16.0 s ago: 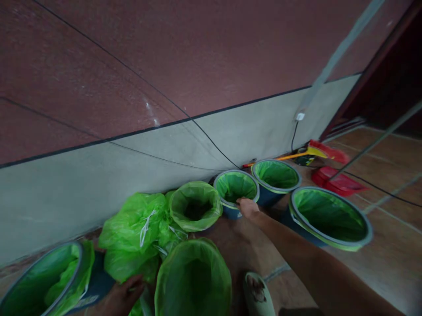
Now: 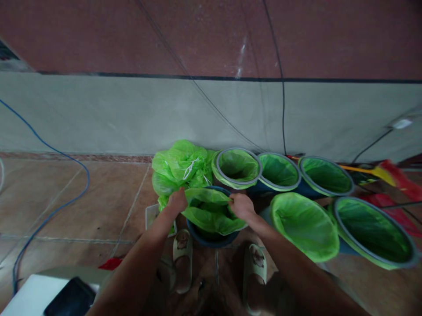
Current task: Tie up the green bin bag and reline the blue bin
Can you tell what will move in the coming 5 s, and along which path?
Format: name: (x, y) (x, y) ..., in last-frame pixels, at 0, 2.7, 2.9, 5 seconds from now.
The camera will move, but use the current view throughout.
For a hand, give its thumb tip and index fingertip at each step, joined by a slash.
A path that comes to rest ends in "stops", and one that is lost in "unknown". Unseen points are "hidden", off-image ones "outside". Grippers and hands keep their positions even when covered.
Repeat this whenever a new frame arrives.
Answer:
green drawstring bin bag: (211, 212) (210, 207) (210, 203) (211, 212)
right hand: (232, 202)/(231, 205) (240, 205)/(241, 206) (237, 204)/(239, 205) (237, 196)/(237, 191)

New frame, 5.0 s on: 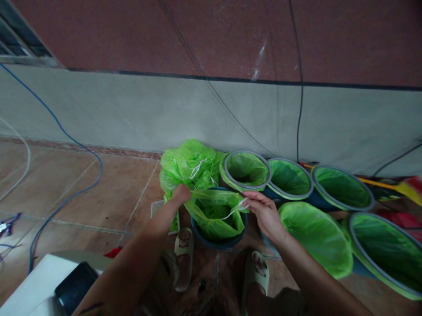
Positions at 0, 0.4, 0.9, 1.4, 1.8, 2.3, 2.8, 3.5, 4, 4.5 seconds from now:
green drawstring bin bag: (216, 213) (223, 219) (231, 221) (226, 226) (229, 224) (232, 225) (222, 222) (227, 222) (224, 217) (224, 220)
left hand: (193, 196)/(195, 197) (207, 205)/(211, 207) (229, 194)/(226, 194) (244, 195)/(244, 192) (232, 202)/(234, 210) (247, 222)/(245, 229) (230, 200)/(229, 204) (233, 198)/(238, 199) (218, 195)/(220, 199) (230, 189)/(228, 199)
right hand: (245, 200)/(245, 195) (231, 206)/(228, 204) (242, 195)/(239, 191) (226, 203)/(227, 201) (255, 180)/(253, 180) (256, 172)/(250, 170) (235, 209)/(234, 217) (232, 200)/(227, 198) (248, 195)/(243, 200) (240, 189)/(243, 202)

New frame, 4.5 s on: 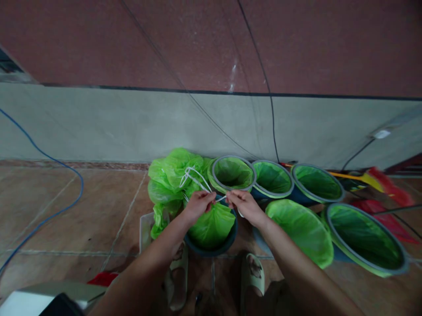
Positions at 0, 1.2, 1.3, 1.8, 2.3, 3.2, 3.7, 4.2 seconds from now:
green drawstring bin bag: (212, 226) (212, 229) (212, 230) (216, 229) (213, 228) (216, 223) (197, 240) (162, 147)
left hand: (217, 194)/(215, 204) (214, 203)/(219, 205) (212, 204)/(219, 203) (218, 202)/(221, 197) (208, 205)/(210, 209) unknown
right hand: (225, 193)/(229, 205) (220, 214)/(221, 213) (219, 211)/(221, 213) (218, 204)/(219, 209) (231, 204)/(229, 208) (225, 192)/(222, 194) (201, 219)/(200, 216) (185, 137)/(187, 137)

